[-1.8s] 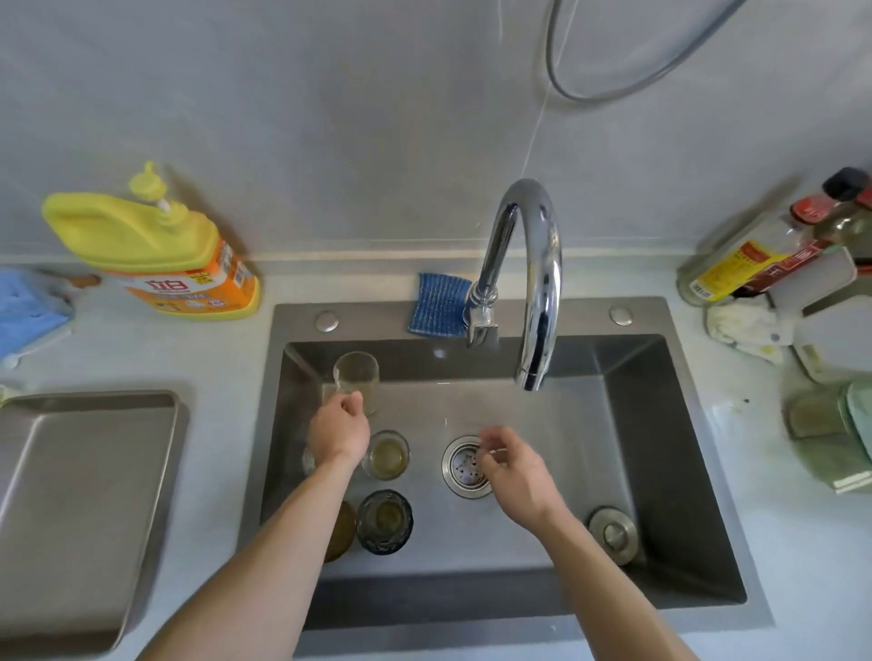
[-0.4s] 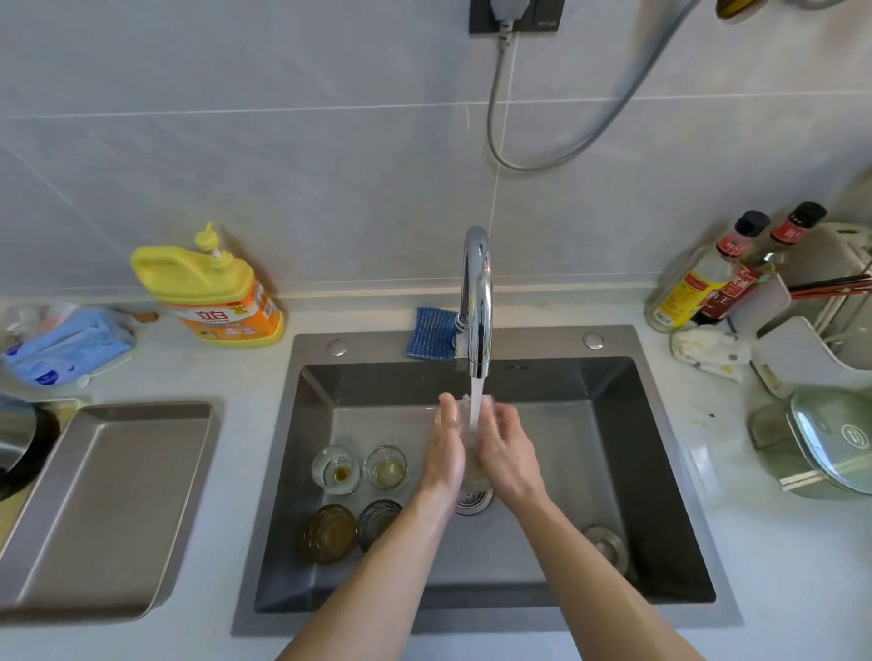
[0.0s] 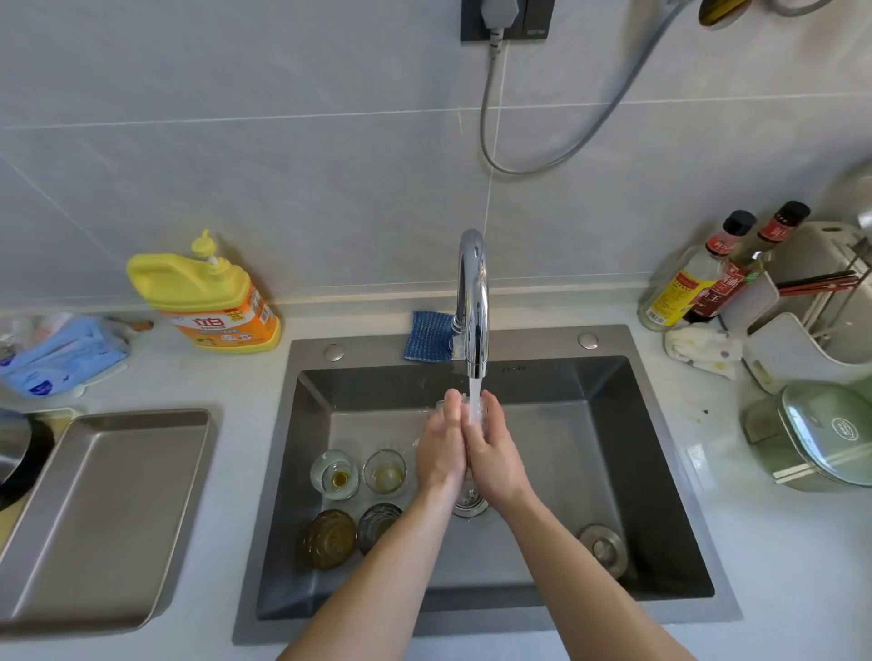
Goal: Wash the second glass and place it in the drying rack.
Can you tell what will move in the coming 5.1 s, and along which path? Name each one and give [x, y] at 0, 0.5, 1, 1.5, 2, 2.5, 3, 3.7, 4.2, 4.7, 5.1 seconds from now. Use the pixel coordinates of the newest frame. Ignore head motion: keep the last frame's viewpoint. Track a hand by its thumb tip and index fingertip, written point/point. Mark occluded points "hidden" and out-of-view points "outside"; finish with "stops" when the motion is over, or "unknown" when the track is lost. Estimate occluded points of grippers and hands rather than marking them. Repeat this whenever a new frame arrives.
clear glass mug with handle: [467, 433] [461, 428] [467, 440] [462, 441] [457, 432] [470, 439] [458, 432] [454, 433] [456, 445] [458, 454] [458, 455]
left hand: [450, 390]/[478, 411] [469, 404]/[486, 412] [473, 386]/[478, 414] [448, 401]/[457, 420] [464, 391]/[487, 414] [452, 407]/[492, 432] [417, 416]/[465, 440] [440, 403]/[463, 429] [443, 404]/[464, 434] [435, 405]/[446, 435] [441, 422]/[469, 452]
right hand: [458, 401]/[476, 394] [494, 391]/[476, 416] [489, 400]/[500, 421] [481, 403]/[473, 444] [483, 385]/[466, 420] [476, 390]/[479, 389] [442, 452]/[443, 462] [445, 472]/[428, 442] [449, 458]/[447, 446] [455, 438]/[444, 449] [457, 457]/[450, 466]

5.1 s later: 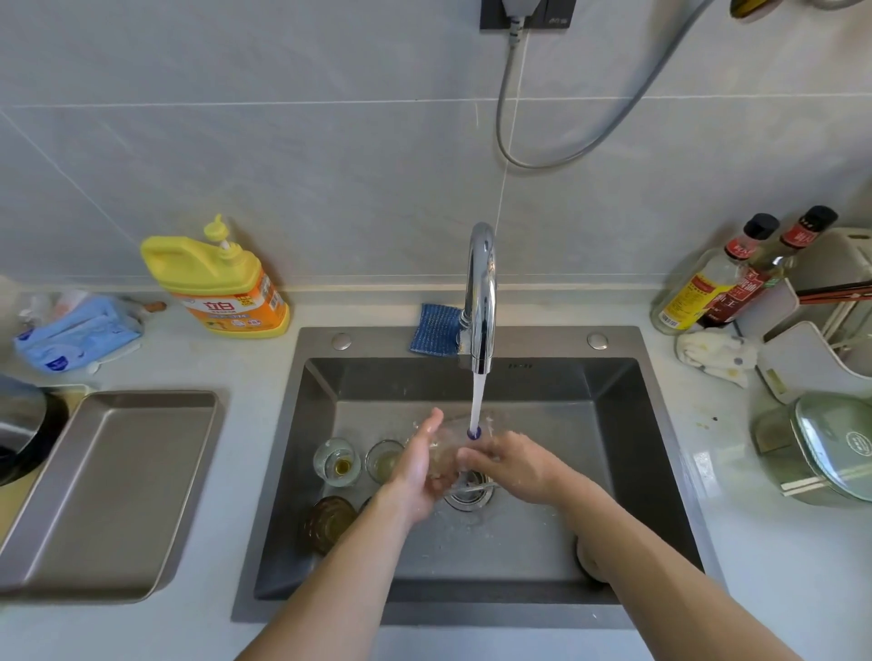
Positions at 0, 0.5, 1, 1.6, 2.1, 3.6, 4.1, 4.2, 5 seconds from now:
clear glass mug with handle: [459, 450] [451, 444] [480, 430] [469, 433] [477, 425] [452, 425] [455, 428] [460, 434] [470, 442]
left hand: [444, 416]/[471, 447] [438, 405]/[464, 436] [474, 414]/[504, 446] [441, 409]/[466, 426] [442, 402]/[470, 428] [452, 385]/[455, 409] [447, 391]/[479, 441] [455, 393]/[488, 447] [460, 398]/[491, 429]
right hand: [459, 451]/[451, 460] [447, 462]/[443, 433] [476, 403]/[507, 395] [484, 433]/[485, 451] [452, 418]/[482, 396] [461, 405]/[452, 422] [467, 404]/[448, 413] [471, 395]/[454, 411] [450, 448]/[472, 396]

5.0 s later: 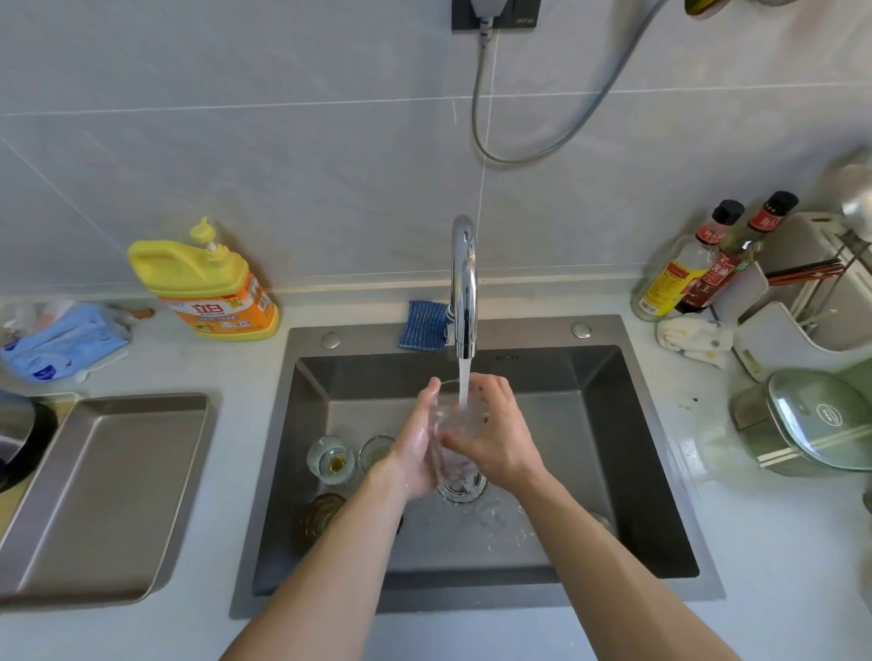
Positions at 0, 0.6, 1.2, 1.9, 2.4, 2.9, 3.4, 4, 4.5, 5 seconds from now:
clear glass mug with handle: [459, 429] [478, 421] [481, 408] [435, 407] [439, 409] [472, 404] [466, 403] [461, 411] [458, 403] [472, 407]
left hand: [448, 387]/[479, 417] [462, 413]/[476, 414] [456, 390]/[494, 394] [400, 386]/[428, 406] [415, 388]/[437, 412] [459, 390]/[493, 413] [443, 368]/[490, 396] [460, 367]/[478, 394] [455, 365]/[459, 418] [472, 383]/[506, 416]
right hand: [441, 436]/[459, 384] [462, 446]/[466, 384] [482, 383]/[496, 390] [474, 397]/[469, 425] [468, 413]/[462, 402] [455, 436]/[479, 379] [451, 404]/[472, 396] [471, 375]/[490, 371] [452, 372]/[445, 395] [486, 371]/[487, 379]

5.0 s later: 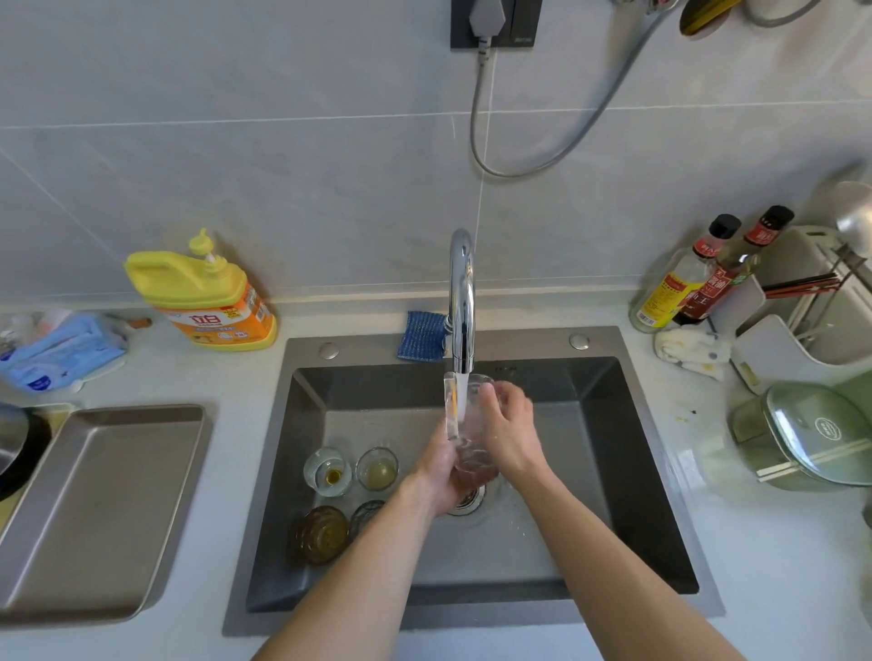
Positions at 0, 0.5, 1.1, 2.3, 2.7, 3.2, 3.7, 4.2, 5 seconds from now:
clear glass mug with handle: [470, 420] [463, 425] [454, 424] [464, 416] [458, 450] [435, 474] [442, 463] [464, 460] [510, 449]
left hand: [470, 396]/[504, 429] [444, 382]/[489, 406] [420, 413]/[474, 420] [437, 393]/[483, 416] [480, 442]/[487, 423] [475, 454]/[436, 447] [455, 418]/[458, 464] [471, 413]/[479, 446] [533, 498]/[515, 434]
right hand: [484, 384]/[485, 391] [470, 395]/[474, 378] [465, 405]/[486, 423] [441, 435]/[475, 408] [482, 393]/[480, 400] [473, 403]/[461, 397] [468, 387]/[450, 354] [486, 428]/[480, 469] [554, 451]/[539, 458]

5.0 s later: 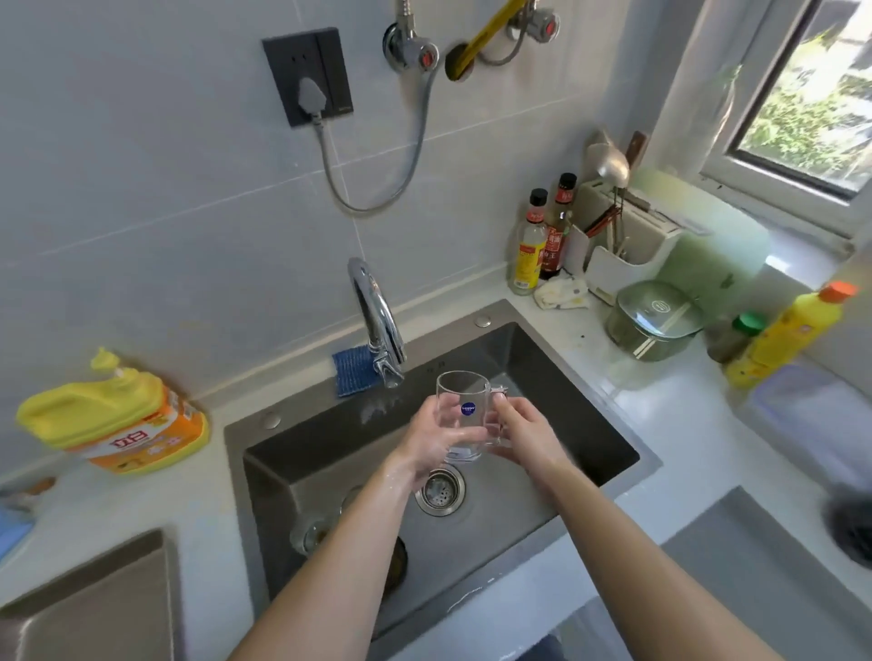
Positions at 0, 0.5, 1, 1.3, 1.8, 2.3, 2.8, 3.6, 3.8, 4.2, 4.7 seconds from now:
clear glass mug with handle: [463, 413] [565, 453] outside outside hidden hidden hidden hidden hidden hidden hidden
left hand: [495, 437]/[463, 404] [590, 484]/[567, 424] outside outside unknown
right hand: [495, 396]/[488, 410] [599, 477]/[593, 439] outside outside unknown

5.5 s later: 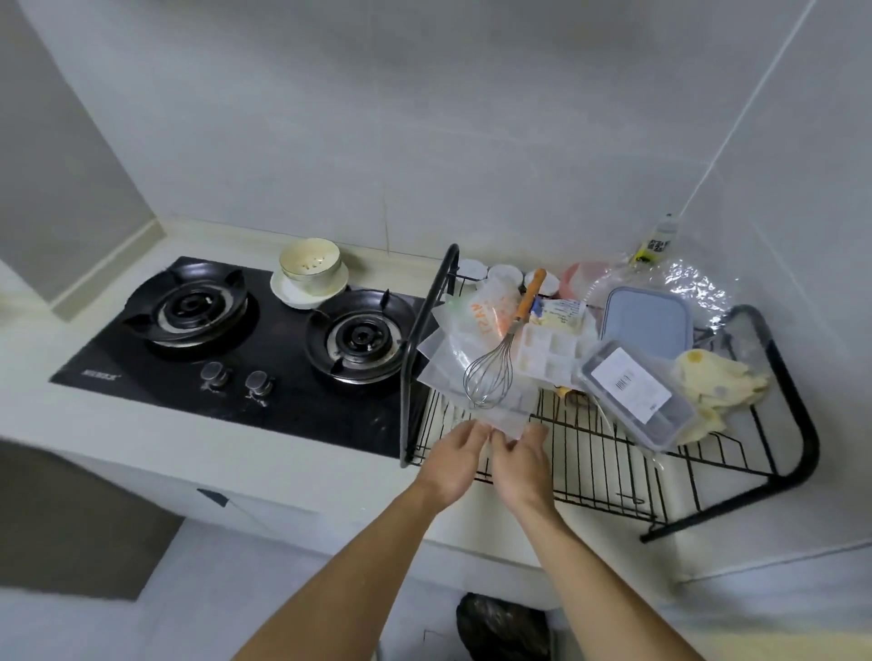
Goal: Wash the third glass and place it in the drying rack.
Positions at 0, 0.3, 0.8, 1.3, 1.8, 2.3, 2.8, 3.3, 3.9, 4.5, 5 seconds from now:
left hand: [484, 424]/[497, 432] [355, 462]/[363, 465] outside outside outside outside outside outside outside outside outside
right hand: [499, 430]/[511, 436] [394, 469]/[393, 477] [106, 548]/[99, 524] outside outside outside outside outside outside outside outside

